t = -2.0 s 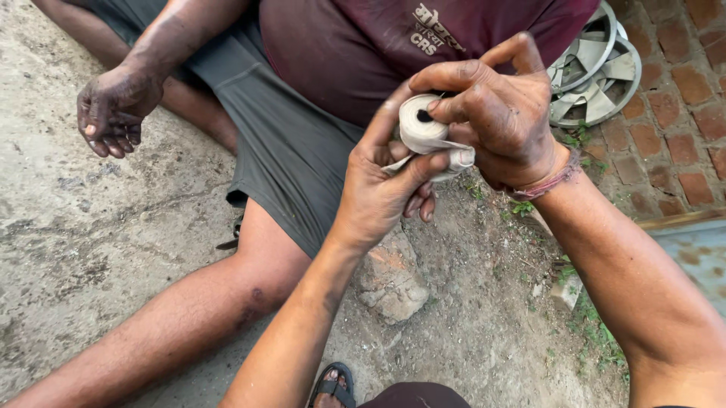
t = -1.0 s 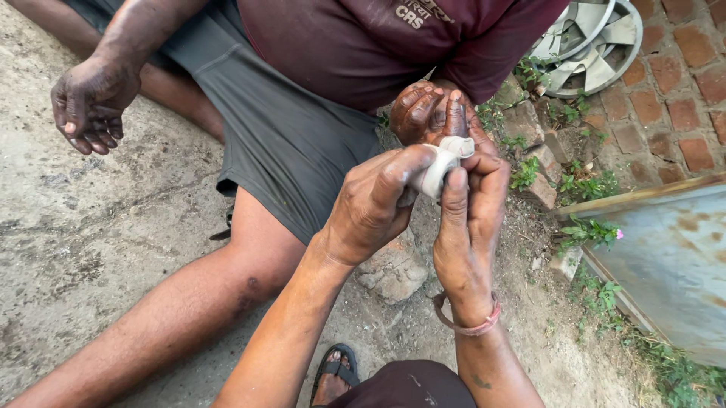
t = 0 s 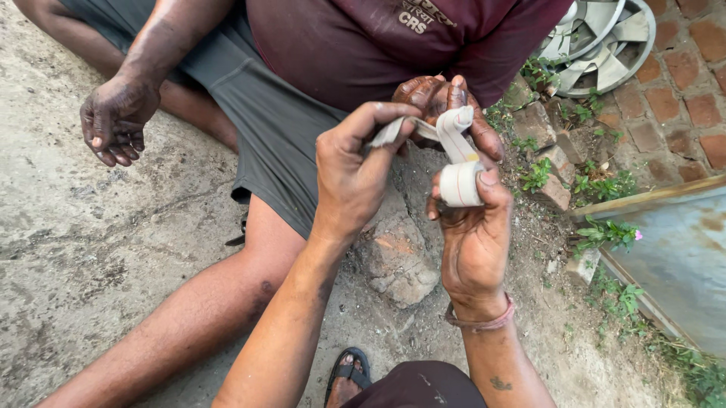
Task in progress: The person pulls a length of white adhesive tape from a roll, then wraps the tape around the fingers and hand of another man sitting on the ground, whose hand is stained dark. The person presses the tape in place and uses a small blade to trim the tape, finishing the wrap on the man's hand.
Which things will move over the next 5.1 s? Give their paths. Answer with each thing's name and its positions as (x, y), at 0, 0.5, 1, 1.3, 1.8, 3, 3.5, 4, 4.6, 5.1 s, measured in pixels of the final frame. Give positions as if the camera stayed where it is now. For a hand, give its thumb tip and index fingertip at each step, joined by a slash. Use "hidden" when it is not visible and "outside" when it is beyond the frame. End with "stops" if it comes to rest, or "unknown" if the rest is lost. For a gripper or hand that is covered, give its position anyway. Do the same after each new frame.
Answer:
white adhesive tape roll: (462, 185) (437, 216) (439, 242) (425, 252) (435, 251) (399, 193) (381, 163) (376, 142) (344, 152) (337, 149)
left hand: (409, 124)/(416, 109) (414, 118)/(421, 123) (410, 148)/(413, 152) (394, 208)/(399, 210) (385, 257)/(395, 251) (359, 278)/(384, 265) (360, 256)/(377, 249) (361, 243)/(376, 224) (354, 215)/(358, 201) (347, 212)/(346, 205)
right hand: (483, 176)/(465, 150) (444, 203)/(436, 201) (443, 230)/(440, 227) (422, 242)/(421, 233) (421, 261)/(427, 229) (402, 206)/(402, 177) (399, 178)/(412, 169) (372, 226)/(382, 202) (349, 233)/(387, 238) (348, 230)/(383, 248)

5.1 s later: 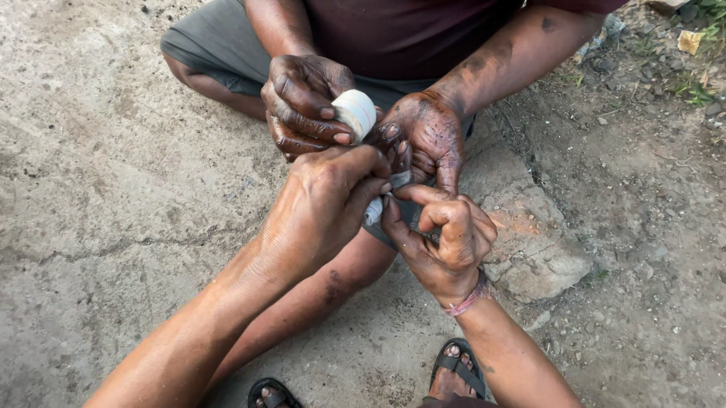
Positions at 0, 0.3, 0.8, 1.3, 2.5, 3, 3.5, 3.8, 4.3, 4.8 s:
white adhesive tape roll: (353, 114) (349, 113) (341, 139) (327, 156) (341, 159) (343, 161) (329, 160) (300, 169) (307, 146) (340, 157)
left hand: (379, 183)/(378, 175) (370, 181)/(368, 178) (382, 202)/(367, 210) (374, 183)/(383, 205) (387, 217)/(390, 207) (386, 224)/(389, 215) (357, 211)/(374, 211) (328, 222)/(327, 209) (364, 196)/(381, 197) (367, 206)/(392, 205)
right hand: (389, 202)/(428, 221) (385, 201)/(423, 217) (383, 216)/(419, 211) (386, 216)/(412, 222) (420, 205)/(416, 203) (402, 222)/(416, 213) (416, 248)/(429, 271) (405, 246)/(406, 255) (394, 241)/(401, 244) (416, 179)/(420, 216)

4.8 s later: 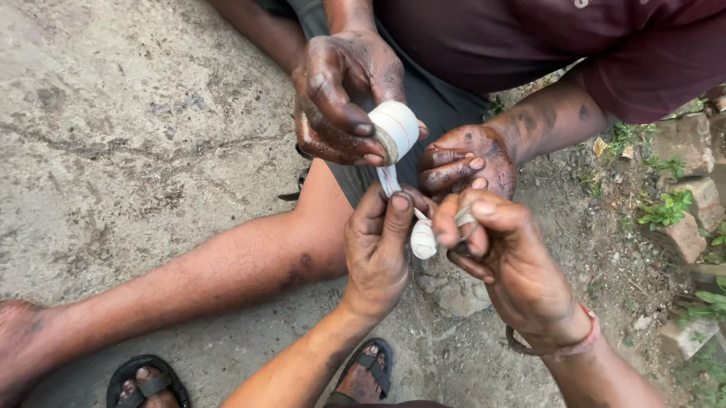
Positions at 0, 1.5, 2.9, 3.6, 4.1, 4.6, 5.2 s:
white adhesive tape roll: (392, 131) (355, 150) (346, 142) (362, 126) (389, 106) (411, 95) (422, 108)
left hand: (401, 199)/(420, 206) (356, 204)/(377, 227) (360, 182)/(384, 206) (374, 171)/(385, 187) (400, 162)/(396, 143) (438, 186)/(441, 165) (412, 190)/(405, 178)
right hand: (482, 194)/(467, 233) (501, 267)/(478, 283) (447, 217)/(416, 247) (454, 228)/(434, 258) (470, 167)/(449, 186) (447, 181)/(467, 169) (441, 196)/(448, 187)

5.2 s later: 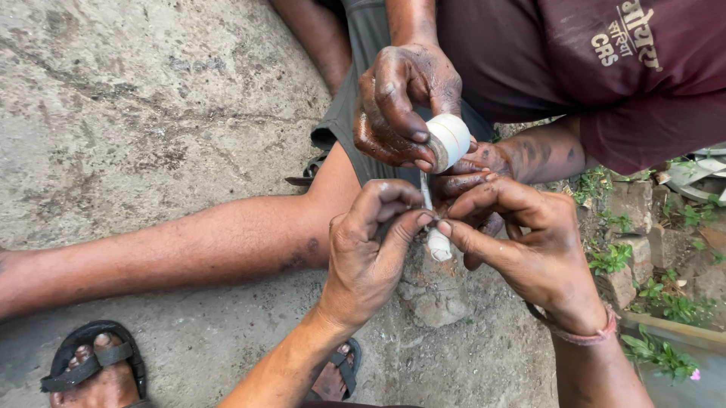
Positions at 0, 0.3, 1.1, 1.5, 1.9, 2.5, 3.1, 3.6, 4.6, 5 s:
white adhesive tape roll: (446, 142) (448, 137) (451, 144) (450, 150) (450, 150) (446, 147) (445, 144) (444, 141) (434, 141) (418, 146)
left hand: (421, 215)/(416, 202) (406, 198)/(411, 192) (425, 209)/(431, 212) (425, 210)/(423, 204) (423, 221)/(423, 197) (412, 205)/(412, 202) (422, 207)/(419, 187) (413, 207)/(409, 180) (419, 206)/(409, 184) (407, 203)/(410, 198)
right hand: (446, 226)/(453, 218) (435, 204)/(448, 200) (451, 204)/(482, 193) (450, 209)/(477, 185) (448, 202)/(475, 185) (442, 205)/(467, 186) (447, 205)/(472, 188) (441, 199)/(466, 184) (442, 196)/(467, 174) (428, 199)/(450, 182)

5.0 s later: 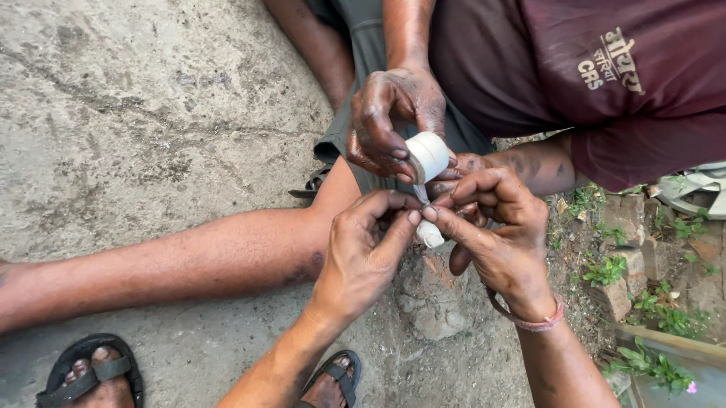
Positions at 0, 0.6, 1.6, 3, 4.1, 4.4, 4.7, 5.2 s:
white adhesive tape roll: (427, 156) (438, 159) (437, 156) (489, 193) (451, 280) (423, 296) (406, 326) (447, 389)
left hand: (416, 215)/(419, 209) (417, 216)/(415, 212) (410, 216)/(409, 199) (413, 229)/(426, 204) (400, 223)/(403, 233) (404, 222)/(412, 238) (395, 249)/(371, 288) (405, 294)/(380, 330)
right hand: (437, 210)/(459, 194) (444, 206)/(473, 196) (446, 198)/(471, 184) (522, 191)/(475, 171) (488, 277)/(437, 254) (453, 291)/(407, 268) (422, 325)/(385, 302) (440, 397)/(422, 361)

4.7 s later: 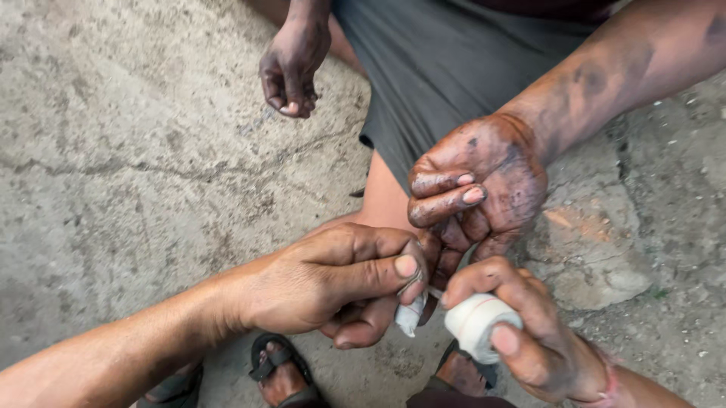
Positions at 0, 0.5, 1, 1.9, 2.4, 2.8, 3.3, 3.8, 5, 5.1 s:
white adhesive tape roll: (483, 328) (564, 405) (525, 362) (452, 325) (475, 244) (499, 251) (630, 375) outside outside outside
left hand: (405, 261)/(394, 307) (422, 317)/(401, 361) (380, 303)/(383, 333) (386, 373)/(371, 284) outside outside unknown
right hand: (499, 328)/(459, 297) outside/(530, 362) (540, 358)/(494, 323) (439, 364)/(468, 299) (451, 256)/(473, 240) (457, 231)/(477, 229) (536, 311)/(547, 301) (573, 376)/(585, 351) outside/(539, 365) outside/(532, 366)

